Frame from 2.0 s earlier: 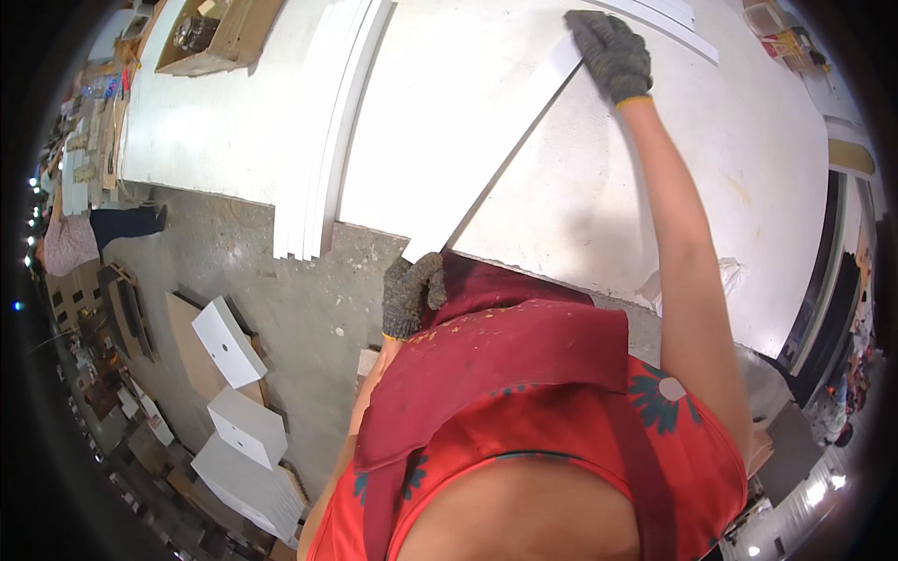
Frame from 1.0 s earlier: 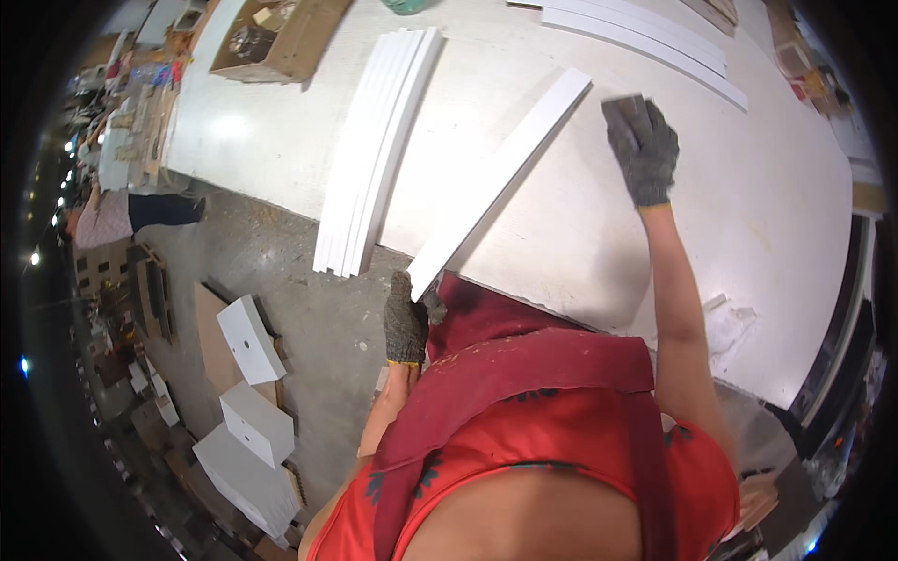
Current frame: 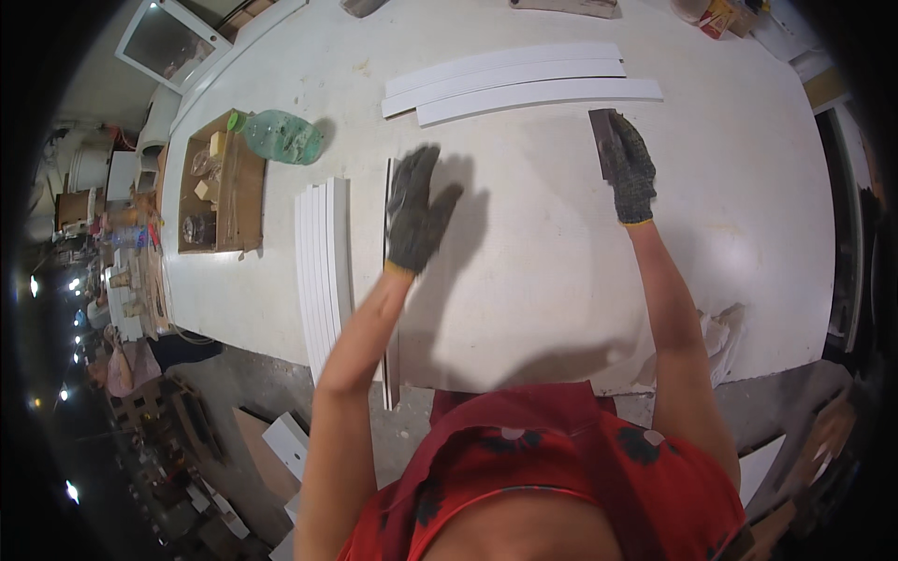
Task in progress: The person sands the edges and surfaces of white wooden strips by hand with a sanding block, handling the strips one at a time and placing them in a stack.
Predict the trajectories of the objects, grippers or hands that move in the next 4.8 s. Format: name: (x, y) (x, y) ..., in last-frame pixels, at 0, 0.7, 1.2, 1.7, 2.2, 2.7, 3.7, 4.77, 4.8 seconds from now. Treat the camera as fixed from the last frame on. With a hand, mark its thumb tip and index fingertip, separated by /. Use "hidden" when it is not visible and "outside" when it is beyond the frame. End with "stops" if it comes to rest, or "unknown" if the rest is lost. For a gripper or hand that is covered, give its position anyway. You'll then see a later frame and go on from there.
dark sanding block: (606, 140) (665, 153) (672, 154) (592, 146) (525, 250) (470, 297) (594, 191) (491, 272) (508, 230)
white wooden strip: (540, 94) (552, 90) (567, 122) (545, 223) (555, 214) (541, 225) (591, 253) (529, 248) (523, 254)
left hand: (454, 194)/(434, 157) (455, 142)/(440, 102) (485, 190)/(475, 158) (482, 327)/(467, 296) (483, 327)/(467, 293) (486, 322)/(431, 274) (501, 345)/(483, 306) (486, 363)/(484, 330) (487, 362)/(485, 330)
right hand: (605, 139)/(614, 116) (679, 151)/(675, 136) (684, 157)/(672, 134) (577, 167)/(571, 143) (531, 262)/(515, 242) (485, 290)/(473, 273) (592, 198)/(594, 170) (492, 300)/(476, 279) (511, 257)/(495, 236)

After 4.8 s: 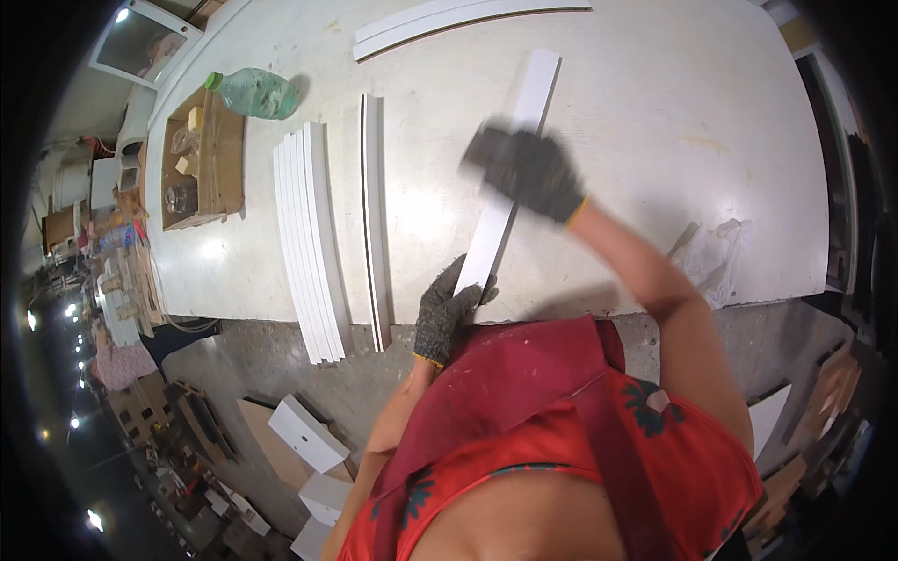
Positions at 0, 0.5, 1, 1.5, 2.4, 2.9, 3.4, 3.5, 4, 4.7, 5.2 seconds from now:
dark sanding block: (490, 150) (490, 187) (479, 197) (456, 194) (519, 164) (564, 81) (436, 285) (474, 209) (457, 281) (471, 266) (511, 114)
white wooden strip: (508, 171) (515, 161) (513, 163) (504, 157) (522, 180) (517, 173) (524, 165) (523, 170) (528, 183) (527, 170) (502, 165)
left hand: (480, 289)/(475, 258) (480, 292)/(474, 262) (480, 291)/(471, 257) (466, 271)/(457, 246) (490, 267)/(473, 241) (478, 269)/(464, 245) (465, 283)/(456, 267) (470, 277)/(458, 259) (473, 288)/(464, 270) (462, 282)/(461, 267) (455, 258)/(442, 235)
right hand: (496, 178)/(478, 158) (497, 200)/(478, 175) (489, 213)/(470, 192) (470, 213)/(451, 194) (521, 188)/(495, 175) (557, 100)/(546, 77) (461, 281)/(447, 255) (491, 226)/(472, 199) (472, 310)/(442, 292) (482, 281)/(457, 267) (518, 136)/(496, 118)

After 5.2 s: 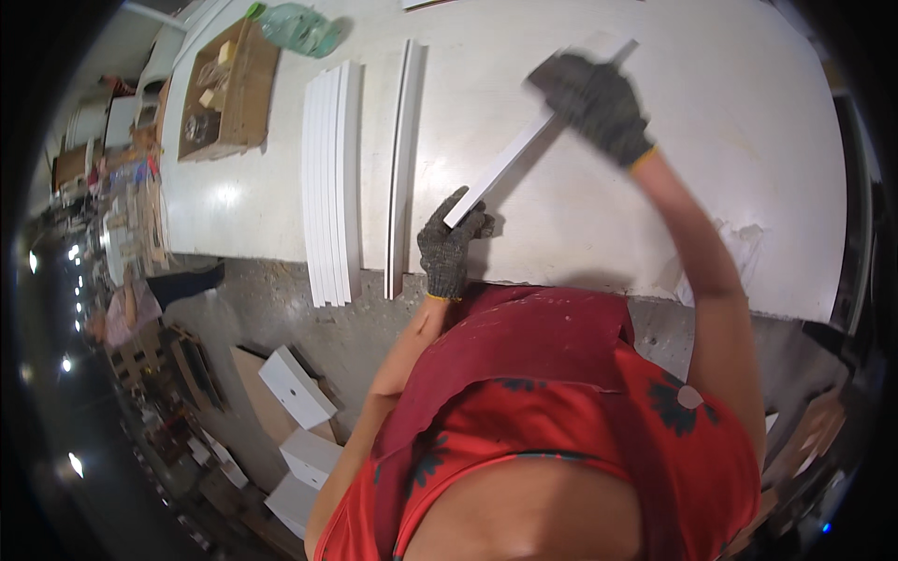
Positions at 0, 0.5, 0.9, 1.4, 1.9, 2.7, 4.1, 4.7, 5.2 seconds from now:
dark sanding block: (553, 79) (470, 197) (605, 68) (463, 204) (547, 108) (641, 53) (677, 87) stops
white wooden strip: (536, 129) (541, 130) (533, 142) (538, 131) (553, 140) (557, 146) (447, 111) (289, 185) (302, 177)
left hand: (478, 215)/(467, 191) (468, 212)/(457, 184) (457, 200)/(473, 191) (423, 184)/(460, 171) (421, 190)/(475, 179) (437, 223)/(469, 220) (431, 269)/(408, 234) (306, 292)/(293, 269) (299, 231)/(287, 213)
right hand: (557, 102)/(537, 81) (489, 219)/(451, 193) (594, 76)/(585, 50) (473, 235)/(443, 214) (545, 137)/(531, 108) (631, 61)/(629, 39) (666, 90)/(671, 69) (668, 91)/(678, 69) (666, 97)/(682, 75)

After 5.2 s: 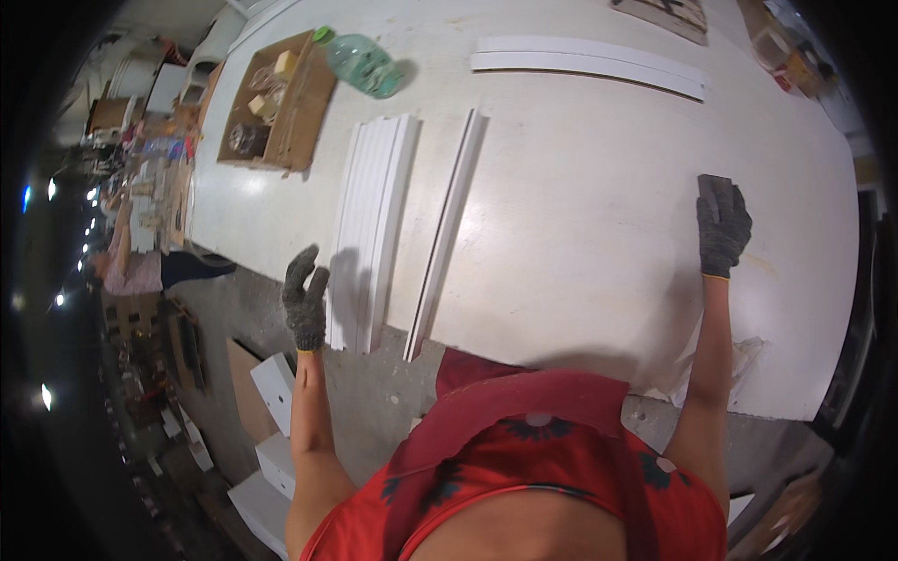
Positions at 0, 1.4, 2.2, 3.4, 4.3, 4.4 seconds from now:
dark sanding block: (716, 196) (598, 232) (723, 201) (531, 262) (533, 275) (542, 273)
white wooden strip: (592, 66) (638, 227) (626, 213) (606, 219) (596, 225) (599, 227)
left hand: (329, 272)/(319, 251) (564, 293)/(579, 262) (545, 295)/(553, 244) (533, 301)/(485, 245) (523, 286)/(487, 242) (526, 287)/(488, 242)
right hand: (701, 201)/(720, 181) (600, 250)/(593, 220) (714, 194)/(722, 172) (540, 275)/(528, 252) (533, 297)/(516, 271) (538, 298)/(521, 271)

